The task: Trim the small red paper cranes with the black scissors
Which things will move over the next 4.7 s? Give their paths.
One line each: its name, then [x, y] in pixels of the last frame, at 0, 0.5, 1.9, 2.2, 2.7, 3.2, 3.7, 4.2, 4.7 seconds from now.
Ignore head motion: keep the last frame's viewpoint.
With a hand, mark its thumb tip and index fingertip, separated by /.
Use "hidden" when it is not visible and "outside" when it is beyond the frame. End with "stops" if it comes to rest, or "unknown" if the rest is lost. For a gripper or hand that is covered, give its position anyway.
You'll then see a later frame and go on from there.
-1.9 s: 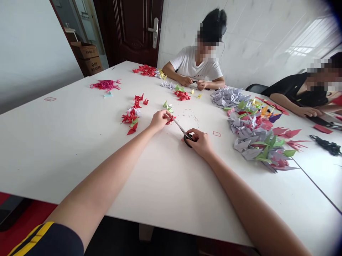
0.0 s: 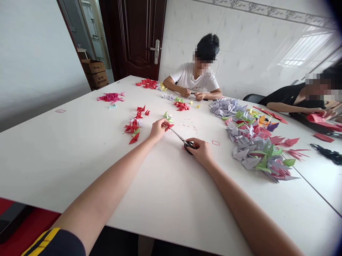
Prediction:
black-handled scissors: [186, 143] [186, 143] [185, 143] [185, 143] [189, 141] [186, 142] [185, 142] [187, 142] [196, 138]
right hand: [186, 147]/[186, 143] [186, 147]/[186, 144] [186, 147]/[186, 143] [186, 147]/[186, 143] [188, 144]/[189, 141] [186, 146]/[187, 143] [185, 147]/[186, 143] [189, 143]/[191, 142] [189, 141]/[195, 141]

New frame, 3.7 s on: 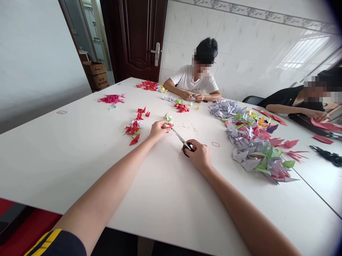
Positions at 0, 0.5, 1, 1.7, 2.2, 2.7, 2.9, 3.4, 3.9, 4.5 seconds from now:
black-handled scissors: [185, 144] [187, 143] [196, 140] [188, 144] [187, 144] [187, 145] [187, 145] [187, 145] [189, 144] [186, 145]
right hand: [185, 148]/[186, 145] [189, 145]/[191, 143] [189, 142]/[195, 142] [184, 149]/[189, 146] [184, 149]/[189, 147] [183, 149]/[188, 147] [183, 149]/[188, 148] [185, 149]/[189, 147] [184, 148]/[190, 146] [183, 150]/[188, 148]

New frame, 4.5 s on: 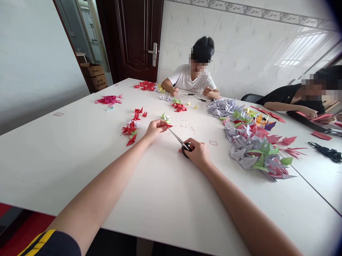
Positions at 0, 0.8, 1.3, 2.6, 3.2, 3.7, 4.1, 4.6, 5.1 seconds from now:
right hand: [180, 149]/[185, 147] [180, 149]/[185, 147] [179, 149]/[185, 147] [175, 147]/[182, 147] [182, 142]/[187, 142] [180, 146]/[181, 142] [184, 146]/[184, 139] [185, 148]/[181, 141] [183, 145]/[182, 141]

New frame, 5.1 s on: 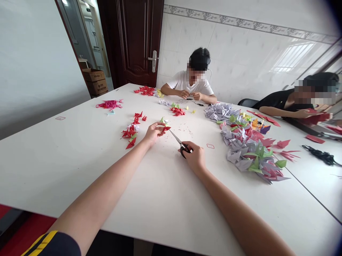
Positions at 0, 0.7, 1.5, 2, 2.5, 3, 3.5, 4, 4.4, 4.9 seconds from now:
black-handled scissors: [182, 145] [198, 135] [189, 142] [186, 141] [182, 142] [181, 143] [186, 144] [188, 143] [181, 146] [181, 146]
small red paper crane: [166, 129] [185, 112] stops
small red paper crane: hidden hidden hidden hidden [126, 134] [134, 130] [171, 146] stops
left hand: [165, 130]/[165, 126] [165, 125]/[162, 126] [154, 129]/[156, 118] [154, 119]/[152, 106] [128, 138]/[131, 135] [135, 132]/[140, 132] [169, 147]/[176, 146] [174, 151]/[177, 147] stops
right hand: [182, 149]/[181, 144] [192, 137]/[197, 139] [185, 142]/[189, 142] [185, 144]/[187, 141] [183, 148]/[181, 143] [180, 148]/[180, 144] [182, 146]/[185, 143] [184, 147]/[187, 143] [182, 151]/[181, 146] [181, 151]/[181, 146]

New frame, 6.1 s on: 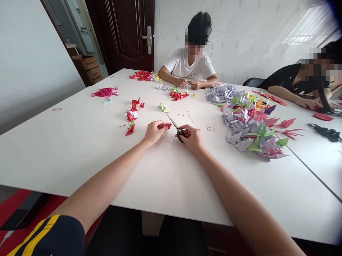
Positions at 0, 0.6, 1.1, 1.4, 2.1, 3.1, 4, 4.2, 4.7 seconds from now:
black-handled scissors: [178, 130] [180, 130] [184, 130] [188, 133] [193, 123] [184, 130] stops
right hand: [177, 135]/[178, 131] [177, 134]/[180, 130] [181, 135]/[184, 129] [185, 138]/[188, 133] [191, 126]/[192, 123] [185, 134]/[183, 128] stops

